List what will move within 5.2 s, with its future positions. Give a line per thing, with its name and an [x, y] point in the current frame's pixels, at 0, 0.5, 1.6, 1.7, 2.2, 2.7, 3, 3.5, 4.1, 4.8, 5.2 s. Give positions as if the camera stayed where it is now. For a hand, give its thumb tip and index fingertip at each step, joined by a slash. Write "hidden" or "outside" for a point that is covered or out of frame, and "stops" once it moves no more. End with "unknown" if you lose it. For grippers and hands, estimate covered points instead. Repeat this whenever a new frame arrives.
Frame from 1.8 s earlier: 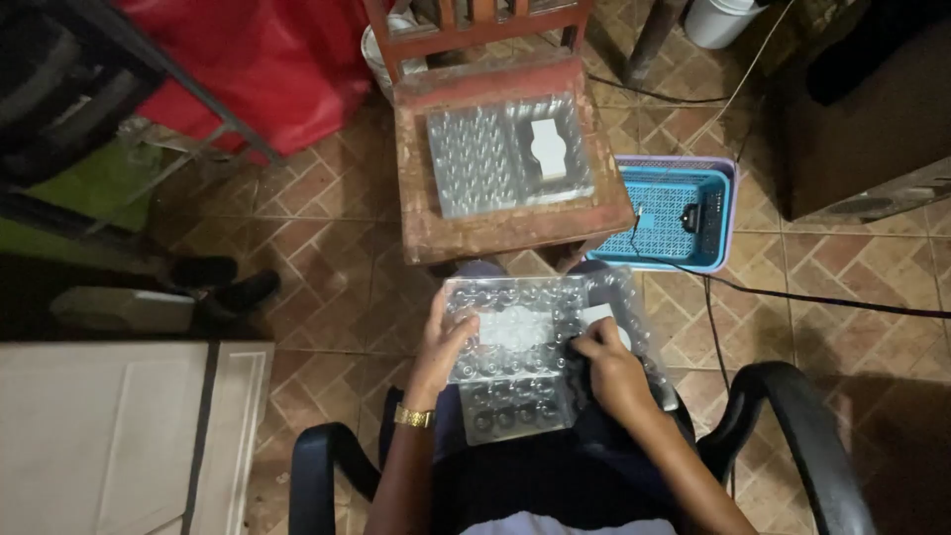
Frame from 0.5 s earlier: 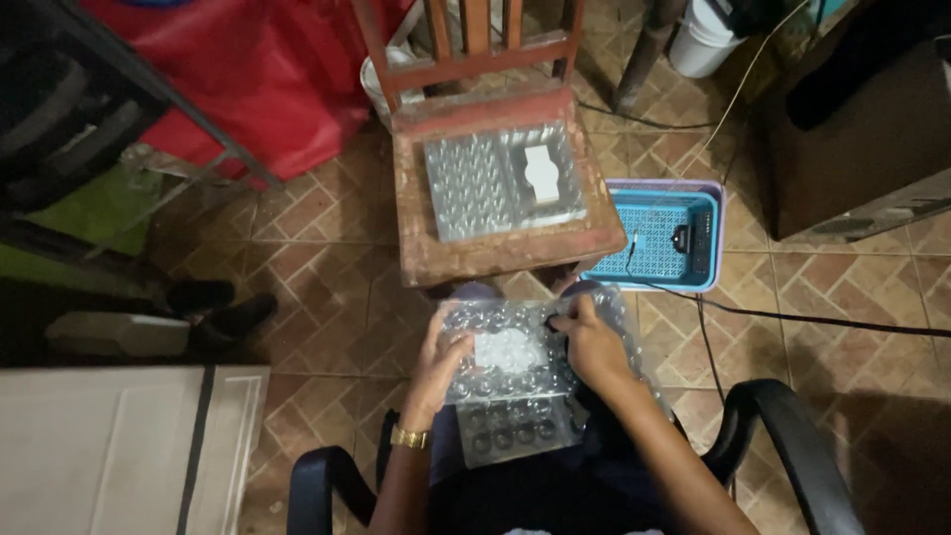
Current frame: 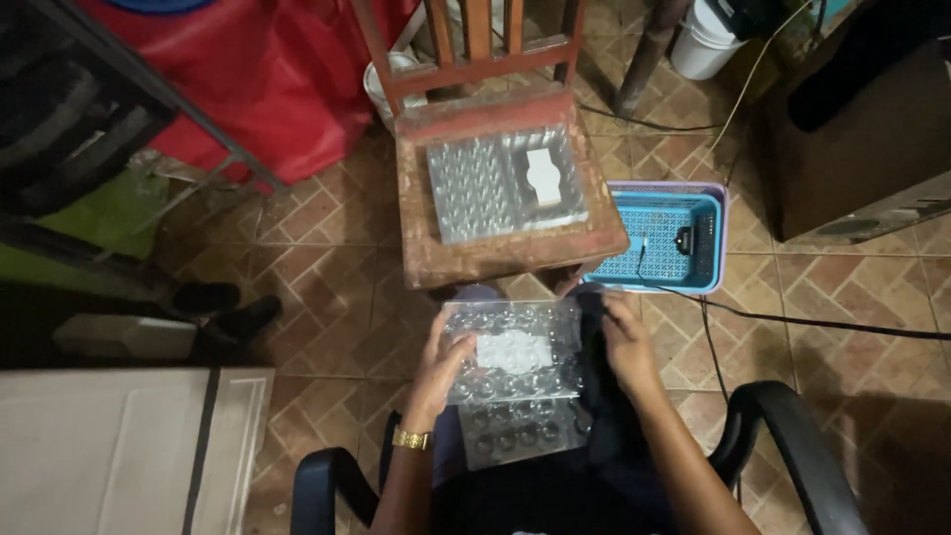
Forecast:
black cloth: [602, 383] [616, 374] [621, 382] [621, 380] [614, 372] [618, 379] [615, 381] [654, 412] [622, 381] [619, 391] [625, 390]
right hand: [607, 317]/[599, 302] [536, 344]/[546, 332] [530, 359]/[542, 356] [537, 349]/[546, 353] [512, 335]/[521, 331] [525, 337]/[533, 334] [623, 336]/[613, 343] [748, 398]/[722, 372] [534, 350]/[523, 355] [555, 346]/[530, 349] [533, 380]/[531, 380]

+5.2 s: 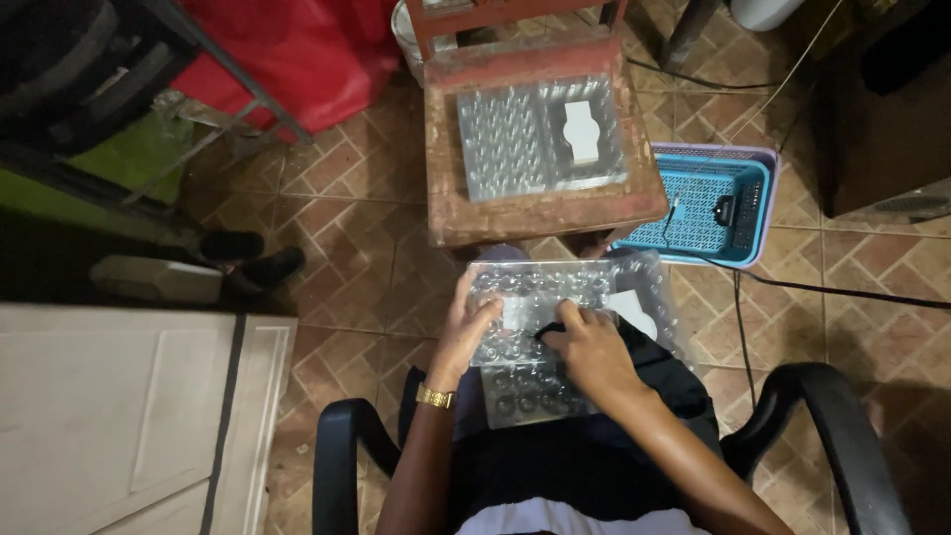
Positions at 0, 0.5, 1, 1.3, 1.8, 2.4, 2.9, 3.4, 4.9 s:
black cloth: [654, 364] [656, 369] [665, 373] [656, 374] [653, 376] [649, 359] [642, 342] [643, 350] [647, 359]
right hand: [557, 347]/[556, 347] [585, 337]/[558, 336] [585, 344]/[572, 342] [601, 326]/[578, 335] [618, 338]/[594, 340] [575, 315]/[541, 311] [528, 296]/[523, 294] [546, 305]/[526, 312] [536, 336]/[541, 348]

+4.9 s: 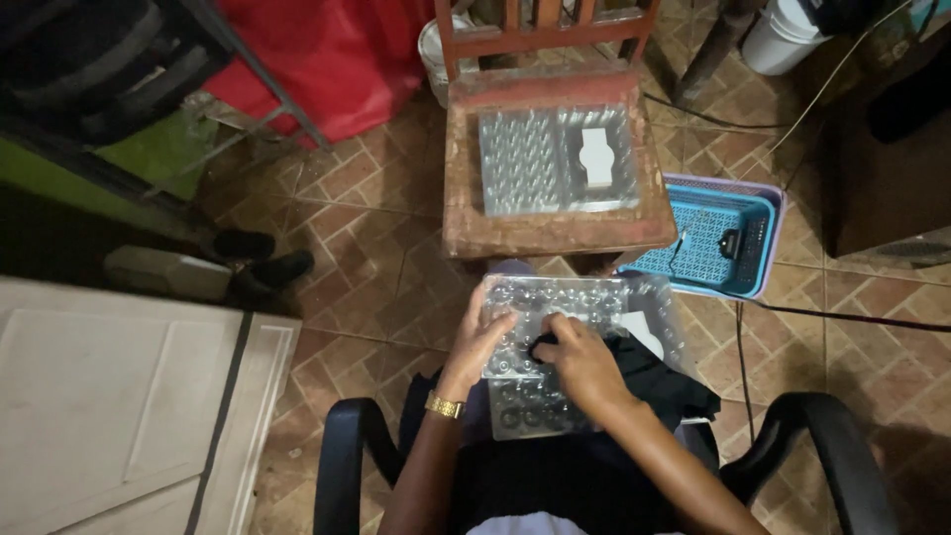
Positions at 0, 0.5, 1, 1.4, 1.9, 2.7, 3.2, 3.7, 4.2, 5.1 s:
clear plastic quail egg carton with yellow label: [550, 324] [539, 328] [537, 327] [547, 324] [549, 322] [551, 319] [552, 320] [555, 324] [552, 316] [516, 272]
black cloth: [654, 377] [636, 360] [636, 361] [635, 369] [635, 369] [632, 377] [624, 379] [634, 369] [633, 369] [633, 335]
left hand: [516, 314]/[492, 275] [504, 304]/[494, 273] [487, 293]/[489, 273] [491, 289]/[492, 271] [485, 294]/[487, 276] [481, 291]/[485, 273] [482, 294]/[491, 275] [496, 285]/[496, 267] [485, 294]/[486, 279] [450, 263]/[433, 239]
right hand: [546, 349]/[549, 361] [526, 310]/[512, 313] [530, 310]/[518, 313] [516, 332]/[526, 336] [548, 329]/[535, 315] [519, 359]/[518, 362] [532, 389]/[503, 368] [509, 343]/[519, 318] [597, 298]/[608, 279] [697, 297]/[671, 277]

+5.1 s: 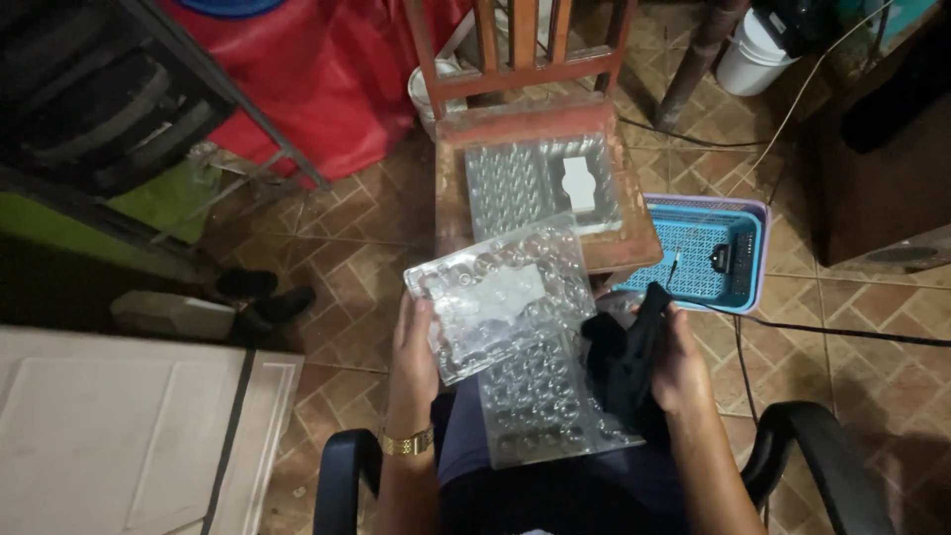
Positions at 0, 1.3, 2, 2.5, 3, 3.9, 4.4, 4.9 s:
clear plastic quail egg carton with yellow label: [498, 297] [505, 287] [598, 306] [575, 326] [540, 331] [556, 350] [550, 346] [532, 341]
black cloth: [624, 354] [608, 375] [614, 366] [613, 377] [625, 367] [629, 347] [623, 343] [620, 356]
left hand: [433, 292]/[419, 269] [452, 314]/[447, 271] [598, 405]/[628, 359] [511, 326]/[516, 292] [525, 326]/[512, 310] [523, 323]/[527, 288] [517, 306]/[518, 283] [502, 309]/[503, 299]
right hand: [682, 312]/[657, 294] [625, 343]/[598, 322] [629, 330]/[611, 313] [631, 346]/[630, 338] [637, 335]/[639, 322] [567, 320]/[573, 273] [554, 332]/[566, 286] [553, 349]/[562, 305]

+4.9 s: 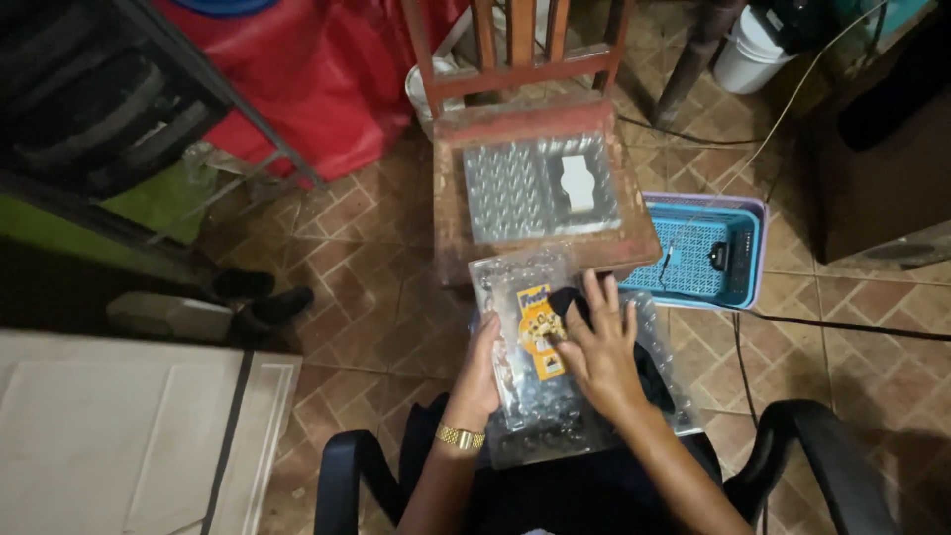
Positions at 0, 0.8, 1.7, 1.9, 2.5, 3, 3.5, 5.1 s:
clear plastic quail egg carton with yellow label: [532, 339] [527, 333] [542, 344] [517, 329] [546, 336] [567, 338] [536, 342] [547, 362]
black cloth: [621, 354] [620, 364] [596, 323] [590, 371] [615, 360] [609, 357] [609, 357] [586, 380]
left hand: [501, 307]/[503, 297] [488, 309]/[509, 318] [522, 325]/[530, 320] [486, 311]/[492, 276] [502, 304]/[513, 271] [516, 289]/[556, 279] [492, 290]/[537, 289] [516, 357]/[540, 320]
right hand: [553, 347]/[561, 303] [620, 340]/[629, 329] [544, 341]/[540, 300] [530, 423]/[522, 394] [577, 340]/[589, 308] [586, 343]/[572, 353] [570, 372]/[549, 359] [551, 478]/[526, 426]

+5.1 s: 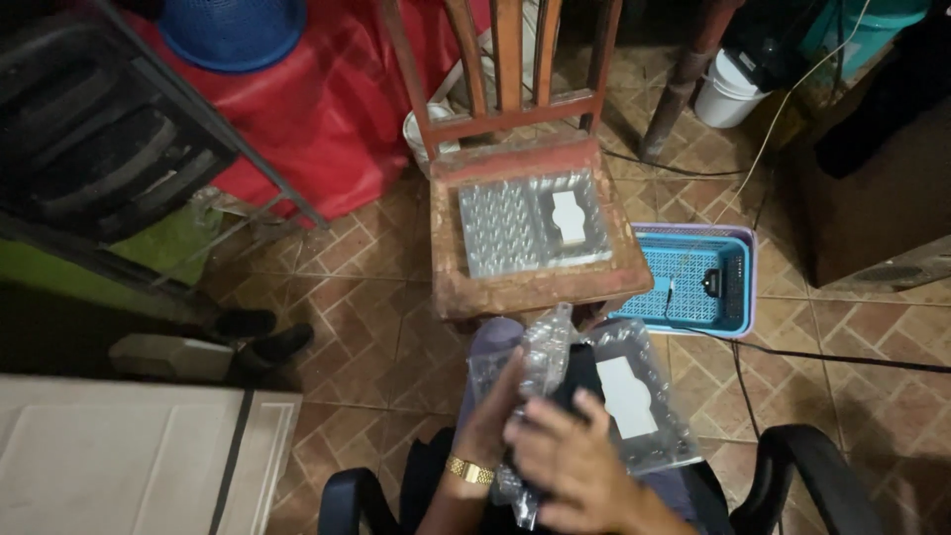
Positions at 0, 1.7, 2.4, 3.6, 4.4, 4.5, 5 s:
clear plastic quail egg carton with yellow label: [538, 394] [540, 432] [511, 398] [514, 395] [549, 347] [542, 358] [509, 365]
black cloth: [572, 409] [583, 409] [543, 402] [548, 452] stops
left hand: [507, 389]/[530, 352] [542, 349]/[572, 377] [513, 358]/[551, 357] [505, 350]/[538, 306] [478, 341]/[489, 307] [479, 341]/[490, 308] [445, 355]/[477, 305]
right hand: [541, 509]/[515, 457] [583, 392]/[570, 376] [545, 405]/[531, 371] [583, 407]/[554, 393] [632, 377]/[620, 351] [642, 378]/[613, 352] [653, 374]/[645, 351]

